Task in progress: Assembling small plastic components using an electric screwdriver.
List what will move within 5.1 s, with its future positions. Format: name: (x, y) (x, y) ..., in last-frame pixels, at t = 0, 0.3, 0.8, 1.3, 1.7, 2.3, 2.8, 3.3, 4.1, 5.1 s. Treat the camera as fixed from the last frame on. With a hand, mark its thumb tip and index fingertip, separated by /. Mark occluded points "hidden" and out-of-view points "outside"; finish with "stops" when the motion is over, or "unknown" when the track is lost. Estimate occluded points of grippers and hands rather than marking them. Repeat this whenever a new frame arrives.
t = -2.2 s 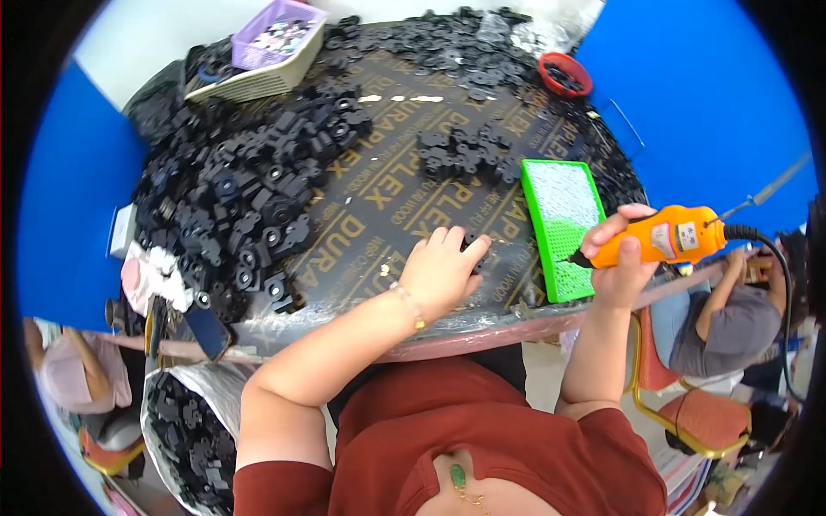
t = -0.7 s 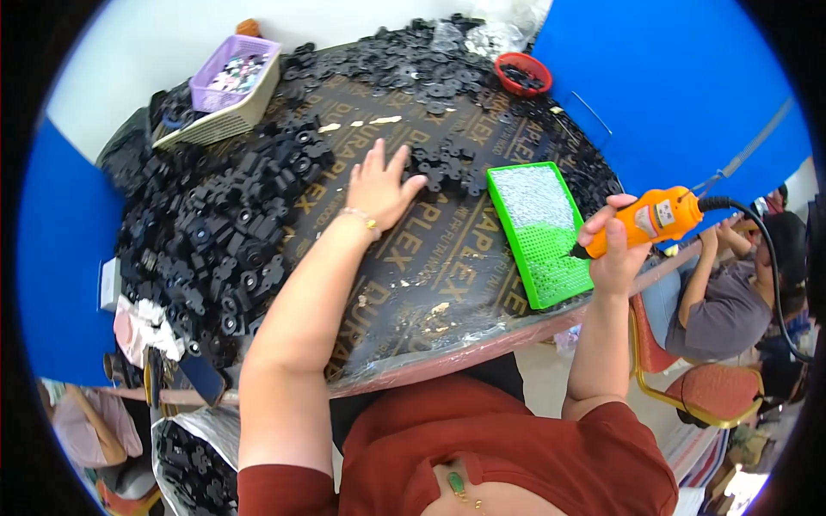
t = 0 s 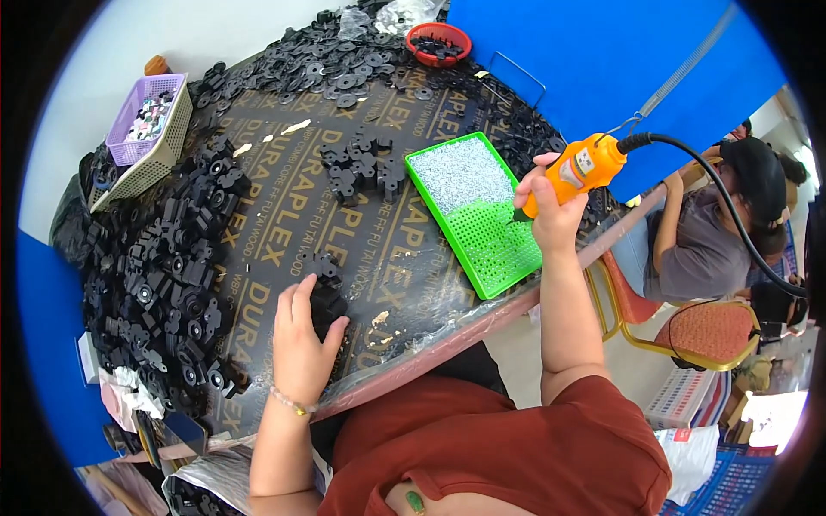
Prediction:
orange electric screwdriver: (576, 172) (577, 175) (473, 250) (411, 233) (385, 233) (565, 169) (590, 181) (463, 299) (410, 276) (589, 185)
black plastic component: (328, 307) (352, 323) (370, 317) (373, 317) (372, 322) (369, 311) (369, 313) (376, 311) (363, 320) (273, 309)
black plastic component: (323, 268) (323, 268) (323, 268) (323, 268) (323, 268) (323, 268) (323, 268) (323, 268) (323, 268) (368, 311)
left hand: (345, 326)/(312, 276) (370, 341)/(334, 291) (392, 335)/(357, 286) (394, 336)/(362, 291) (393, 336)/(361, 298) (386, 335)/(354, 286) (384, 336)/(353, 289) (386, 332)/(360, 283) (385, 332)/(359, 291) (379, 331)/(356, 277)
right hand: (530, 177)/(537, 160) (533, 180)/(541, 162) (399, 318)/(385, 237) (341, 298)/(339, 241) (324, 299)/(323, 258) (520, 172)/(528, 157) (551, 185)/(551, 158) (423, 382)/(373, 299) (352, 340)/(350, 287) (558, 198)/(546, 158)

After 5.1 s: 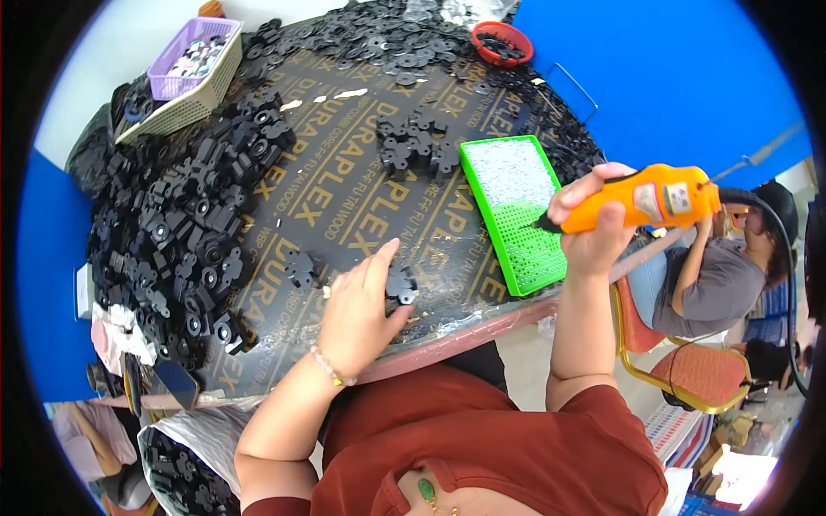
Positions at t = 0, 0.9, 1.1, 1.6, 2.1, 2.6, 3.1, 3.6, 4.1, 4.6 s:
orange electric screwdriver: (639, 201) (470, 210) (448, 200) (583, 171) (611, 174) (614, 174) (554, 267) (512, 266) (476, 238) (546, 256)
black plastic component: (400, 286) (403, 285) (401, 287) (400, 281) (400, 280) (400, 280) (403, 281) (403, 285) (398, 286) (327, 296)
left hand: (405, 309)/(394, 249) (413, 309)/(397, 258) (411, 311)/(394, 266) (407, 307)/(394, 253) (406, 306)/(393, 253) (405, 306)/(392, 252) (411, 306)/(396, 252) (411, 306)/(397, 254) (414, 302)/(393, 257) (342, 314)/(314, 270)
right hand: (612, 207)/(603, 169) (394, 265)/(394, 207) (371, 257)/(382, 215) (520, 195)/(510, 147) (575, 169)/(582, 156) (580, 167)/(586, 155) (508, 331)/(474, 240) (451, 327)/(428, 251) (395, 296)/(406, 246) (534, 308)/(487, 221)

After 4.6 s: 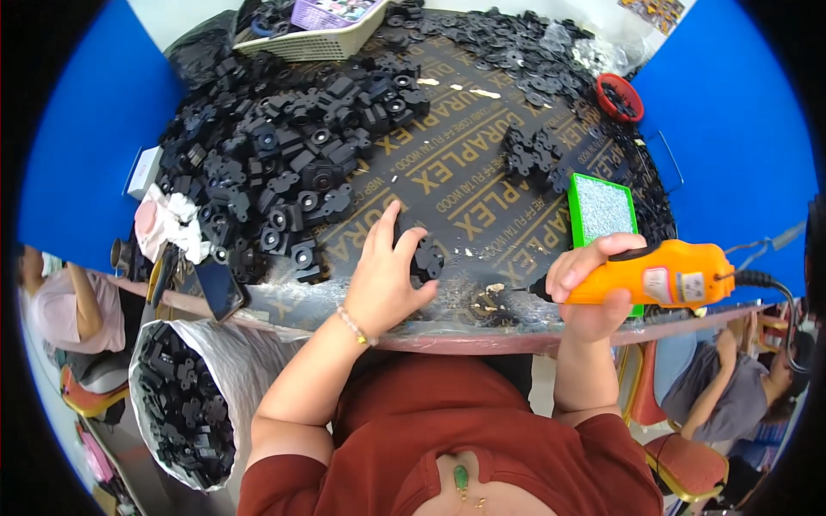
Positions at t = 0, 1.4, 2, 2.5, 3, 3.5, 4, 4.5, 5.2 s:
orange electric screwdriver: (648, 276) (653, 255) (691, 271) (687, 244) (688, 244) (644, 277) (607, 240) (607, 251) (683, 252)
black plastic component: hidden hidden hidden (517, 218) (514, 256) (502, 260) (500, 259) (506, 265) (515, 268)
left hand: (427, 282)/(421, 232) (469, 266)/(466, 209) (572, 196)/(559, 158) (496, 247)/(513, 175) (476, 284)/(491, 248) (483, 286)/(488, 249) (486, 286)/(488, 251) (491, 291)/(496, 258) (486, 292)/(488, 252)
right hand: (633, 310)/(610, 239) (630, 260)/(628, 217) (666, 261)/(672, 238) (661, 229)/(668, 221) (663, 229)/(670, 221) (600, 297)/(594, 232) (547, 258)/(546, 219) (554, 268)/(551, 215) (658, 236)/(665, 232)

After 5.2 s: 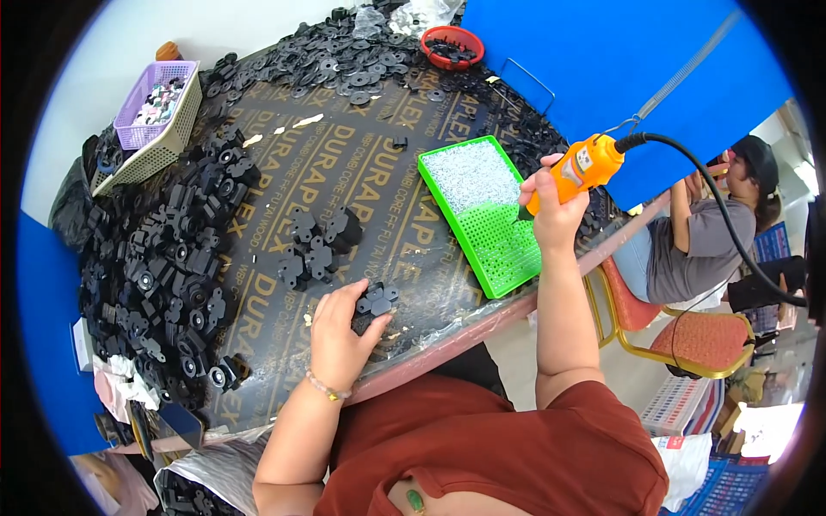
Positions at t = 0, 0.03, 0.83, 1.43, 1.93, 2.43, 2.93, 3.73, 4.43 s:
orange electric screwdriver: (576, 172) (576, 171) (476, 264) (399, 258) (543, 245) (578, 194) (608, 211) (455, 239) (547, 191)
black plastic component: (377, 301) (377, 300) (361, 306) (362, 298) (362, 289) stops
black plastic component: (293, 270) (293, 270) (293, 270) (293, 270) (293, 270) (347, 334) (367, 302) (376, 307) (375, 309)
left hand: (386, 318)/(364, 283) (385, 318)/(365, 283) (388, 316)/(372, 283) (389, 314)/(374, 287) (361, 310)/(340, 270) (342, 349)/(338, 300) (380, 322)/(363, 283) (384, 323)/(368, 291) (383, 322)/(367, 290)
right hand: (536, 171)/(545, 161) (536, 172)/(546, 161) (420, 328)/(395, 245) (333, 321)/(337, 268) (490, 275)/(474, 198) (538, 196)/(542, 177) (574, 218)/(568, 180) (374, 299)/(381, 250) (491, 210)/(496, 178)

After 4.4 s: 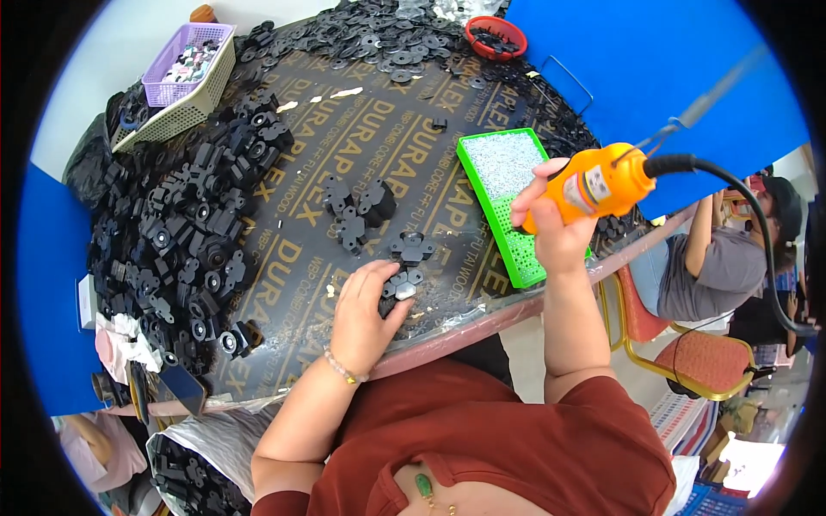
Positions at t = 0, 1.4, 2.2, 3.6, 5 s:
orange electric screwdriver: (589, 187) (445, 249) (606, 203) (453, 208) (596, 198)
black plastic component: (351, 228) (351, 228) (348, 231) (368, 293) (378, 288)
left hand: (406, 301)/(396, 267) (410, 299)/(399, 270) (348, 259)/(357, 223) (388, 312)/(360, 268) (391, 313)/(364, 267)
right hand: (535, 198)/(539, 169) (367, 307)/(376, 252) (557, 206)/(569, 181) (367, 280)/(364, 200) (553, 196)/(558, 178)

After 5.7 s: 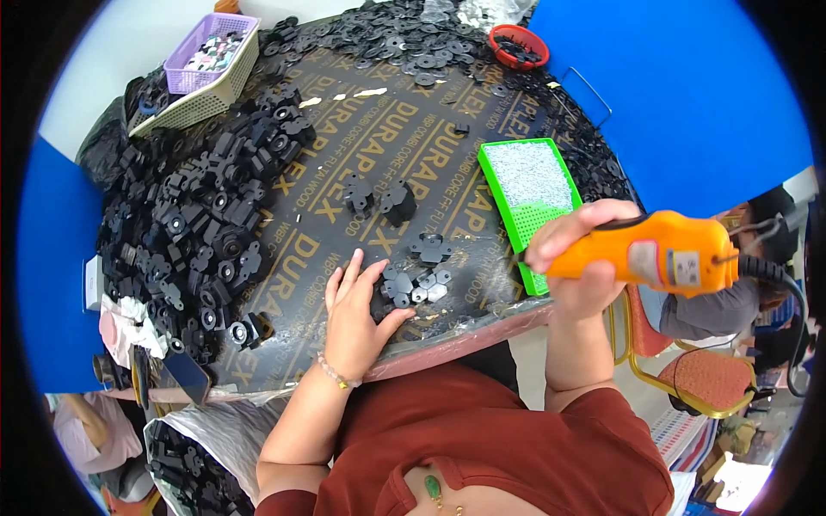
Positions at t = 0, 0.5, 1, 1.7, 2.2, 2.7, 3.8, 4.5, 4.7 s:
orange electric screwdriver: (639, 254) (504, 285) (468, 251) (627, 208) (631, 211) (540, 236) (472, 219) (596, 156) (600, 159)
black plastic component: (394, 288) (398, 284) (394, 289) (435, 271) stops
black plastic component: (398, 201) (398, 201) (398, 201) (389, 248) (384, 280) (396, 281) (403, 294) (402, 285) (403, 286)
left hand: (406, 314)/(382, 266) (410, 308)/(389, 262) (414, 305)/(389, 263) (400, 225)/(413, 185) (395, 305)/(380, 242) (406, 305)/(388, 256) (410, 314)/(400, 265) stops
right hand: (607, 276)/(591, 209) (408, 341)/(411, 269) (391, 309)/(403, 257) (586, 207)/(591, 188) (589, 211)/(596, 189) (465, 286)/(444, 205) (402, 259)/(400, 195) (551, 155)/(559, 142) (560, 154)/(564, 142)

